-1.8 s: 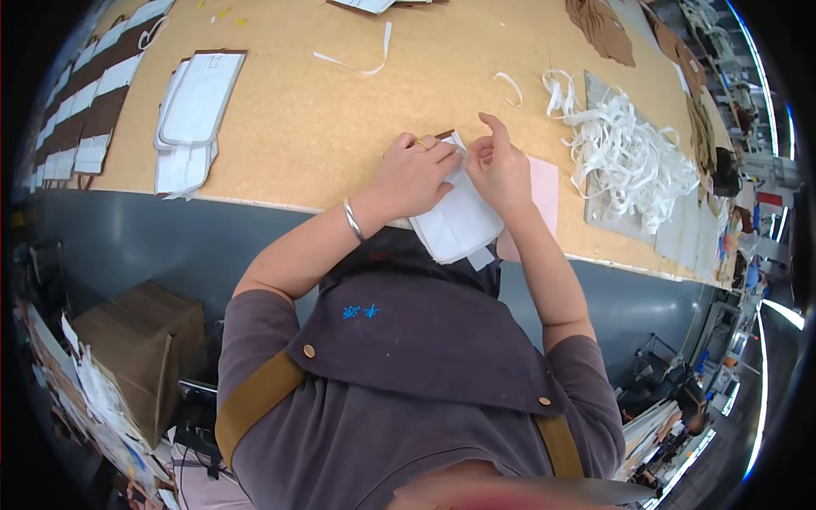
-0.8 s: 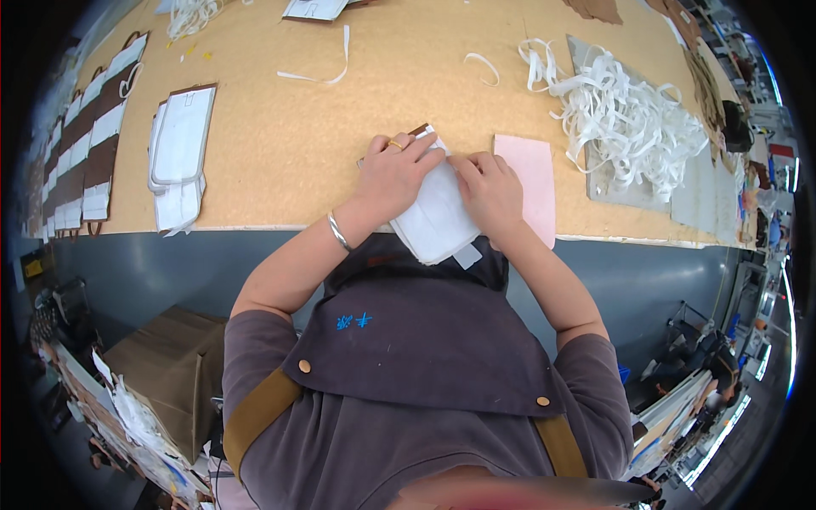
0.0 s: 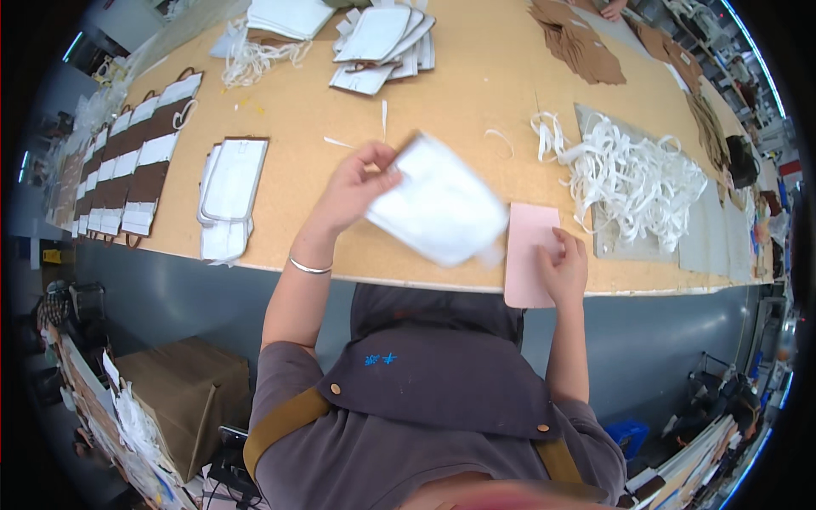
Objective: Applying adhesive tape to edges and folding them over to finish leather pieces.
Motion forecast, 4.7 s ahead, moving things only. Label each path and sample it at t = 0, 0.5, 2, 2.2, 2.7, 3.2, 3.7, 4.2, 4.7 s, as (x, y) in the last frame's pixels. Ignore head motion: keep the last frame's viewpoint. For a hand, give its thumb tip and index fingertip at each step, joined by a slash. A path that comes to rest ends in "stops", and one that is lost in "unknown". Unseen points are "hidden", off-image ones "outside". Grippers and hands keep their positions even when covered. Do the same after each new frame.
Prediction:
white-backed brown leather panel: (437, 200) (343, 44) stops
pink rounded sheet: (532, 255) (528, 253) (493, 229) (493, 229) (493, 229) (493, 229) (463, 263) (469, 243) (468, 239)
white adhesive tape strip: hidden hidden (387, 198) (448, 203) (567, 252) (597, 379) (500, 299) (492, 244) (477, 233)
small tangle of white tape strips: (548, 135) (548, 135) (560, 191) (511, 218) (549, 175) (544, 120) stops
left hand: (404, 176)/(402, 166) (421, 105)/(409, 92) (339, 129)/(346, 121) (453, 172)/(461, 173) (482, 231)/(489, 225) (568, 101)/(579, 58) (476, 234)/(480, 211) (465, 244)/(461, 230) (467, 238)/(465, 226)
right hand: (543, 249)/(556, 231) (542, 252)/(555, 236) (625, 160)/(627, 136) (519, 180)/(508, 151) (679, 294)/(674, 267) (662, 452)/(666, 441) (500, 300)/(492, 298) (507, 251)/(501, 255) (491, 239)/(495, 244)

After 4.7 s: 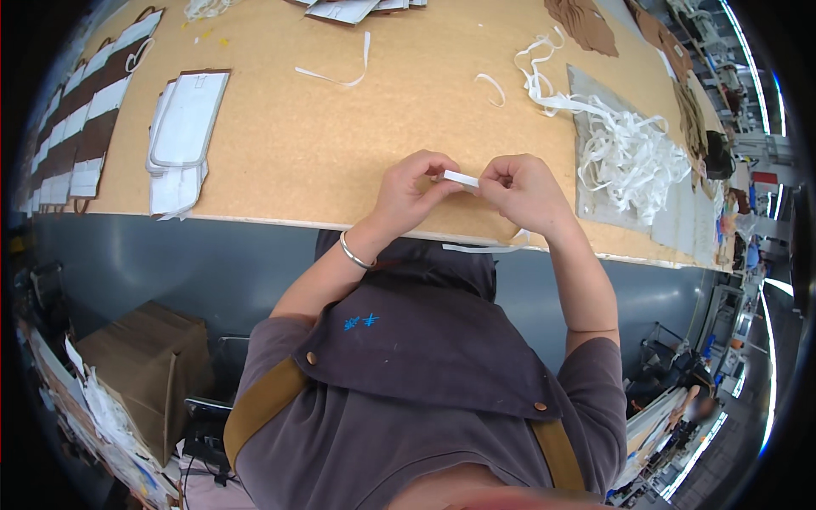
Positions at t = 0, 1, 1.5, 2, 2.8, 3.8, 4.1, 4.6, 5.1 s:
pink rounded sheet: (456, 186) (464, 184) (463, 184) (469, 185) (503, 194) (500, 190) (472, 179) (496, 188) (472, 182)
white adhesive tape strip: (467, 180) (473, 176) (471, 178) (473, 176) (509, 190) (505, 180) (467, 168) (507, 169) (483, 165)
left hand: (454, 184)/(454, 172) (458, 180)/(455, 165) (452, 178)/(454, 166) (458, 179)/(455, 172) (443, 175)/(444, 163) (458, 168)/(465, 152) (531, 210)/(549, 203) (455, 161)/(451, 137) (420, 158)/(408, 134)
right hand: (484, 188)/(486, 194) (488, 181)/(493, 186) (486, 184)/(494, 191) (490, 181)/(497, 188) (571, 210)/(571, 223) (558, 200)/(555, 211) (557, 202)/(553, 211) (552, 205)/(547, 219) (541, 198)/(538, 213)

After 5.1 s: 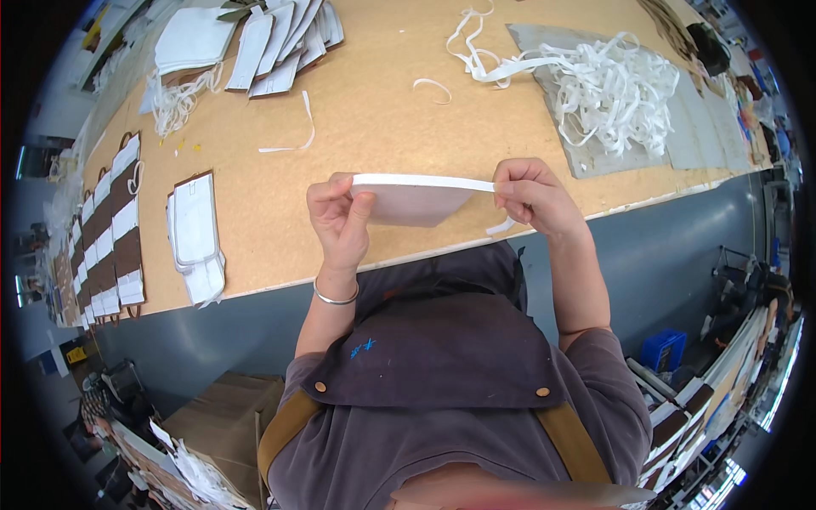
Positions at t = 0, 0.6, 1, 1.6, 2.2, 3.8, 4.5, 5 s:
pink rounded sheet: (414, 203) (397, 208) (346, 212) (334, 213) (329, 217) (535, 138) (428, 191) (405, 214)
white adhesive tape strip: (425, 180) (429, 183) (345, 199) (335, 202) (332, 205) hidden hidden hidden
white-backed brown leather panel: (195, 218) (195, 218) (195, 218) (195, 218) (195, 218) (390, 197) (405, 208) (405, 208)
left hand: (367, 197)/(344, 183) (387, 190)/(396, 181) (291, 217)/(280, 209) (282, 220)/(268, 214) (281, 223)/(267, 216) (393, 229)/(398, 207) (402, 216)/(382, 182) (378, 234)/(359, 207)
right hand: (500, 185)/(505, 202) (465, 190)/(465, 205) (411, 196)/(417, 205) (400, 201)/(409, 210) (417, 197)/(424, 189) (530, 169)/(530, 144) (430, 223)/(424, 201) (448, 210)/(452, 183)

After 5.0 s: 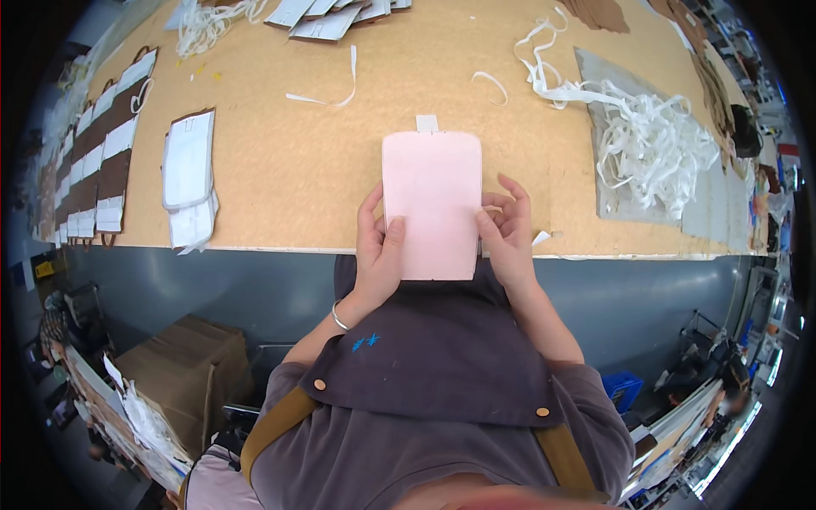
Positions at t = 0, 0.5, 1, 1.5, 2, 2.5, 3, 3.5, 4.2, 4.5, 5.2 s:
pink rounded sheet: (432, 205) (439, 210) (438, 203) (439, 205) (441, 198) (440, 196) (442, 199) (450, 208) (449, 235) (467, 185) (470, 115)
white-backed brown leather panel: (428, 130) (428, 130) (428, 130) (428, 130) (428, 130) (428, 130) (438, 201) (445, 212) (444, 239) (461, 190) (465, 117)
left hand: (400, 219)/(384, 184) (412, 223)/(397, 194) (415, 216)/(397, 188) (415, 218)/(396, 191) (420, 214)/(399, 189) (416, 214)/(397, 184) (446, 221)/(441, 193) (442, 228)/(445, 198) (437, 206)/(440, 180) (434, 213)/(433, 183) (439, 180)/(441, 161)
right hand: (477, 214)/(486, 186) (474, 208)/(480, 194) (472, 199)/(481, 187) (473, 198)/(483, 188) (475, 192)/(483, 182) (475, 191)/(484, 181) (434, 123)/(441, 111) (456, 164)/(452, 123) (480, 198)/(483, 190) (510, 200)/(521, 142) (492, 175)/(492, 148)

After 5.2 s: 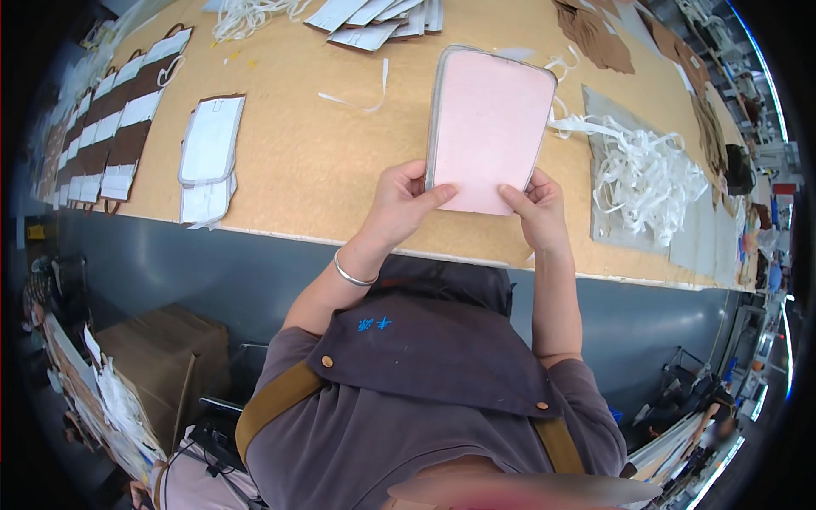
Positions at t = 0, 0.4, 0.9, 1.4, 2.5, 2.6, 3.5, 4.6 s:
pink rounded sheet: (487, 134) (463, 120) (505, 128) (523, 122) (467, 188) (465, 195) (481, 212) (487, 237)
white-backed brown leather panel: (486, 133) (469, 118) (509, 126) (524, 121) (475, 187) (474, 194) (485, 210) (489, 234)
left hand: (455, 188)/(457, 172) (450, 183)/(448, 172) (463, 183)/(466, 161) (459, 170)/(454, 147) (459, 166)/(465, 144) (456, 168)/(464, 149) (466, 174)/(462, 156) (468, 222)/(472, 194)
right hand: (501, 189)/(502, 166) (483, 178)/(501, 156) (493, 182)/(507, 144) (500, 166)/(524, 142) (475, 197)/(482, 161) (477, 194)/(484, 161) (507, 193)/(517, 176) (512, 221)/(524, 199)

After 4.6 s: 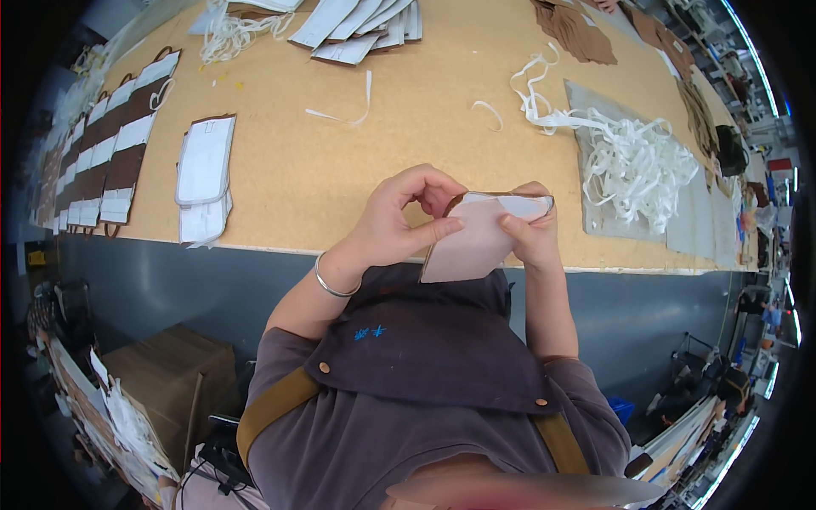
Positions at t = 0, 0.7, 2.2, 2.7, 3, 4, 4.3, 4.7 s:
pink rounded sheet: (476, 237) (479, 239) (508, 207) hidden hidden hidden hidden hidden
white-backed brown leather panel: (474, 233) (479, 231) (506, 214) (493, 210) (491, 207) (485, 204) (472, 202) (477, 194)
left hand: (455, 224)/(457, 197) (463, 230)/(481, 199) (497, 220)/(496, 208) (483, 209)/(490, 194) (474, 202)/(481, 190) (464, 186)/(466, 183) (461, 175)/(459, 177) (429, 152)/(428, 141)
right hand: (500, 220)/(510, 198) (498, 228)/(506, 201) (525, 209)/(526, 208) (512, 196)/(516, 200) (504, 191)/(507, 195) (486, 183)/(490, 189) (479, 180)/(484, 186) (494, 201)/(502, 192)

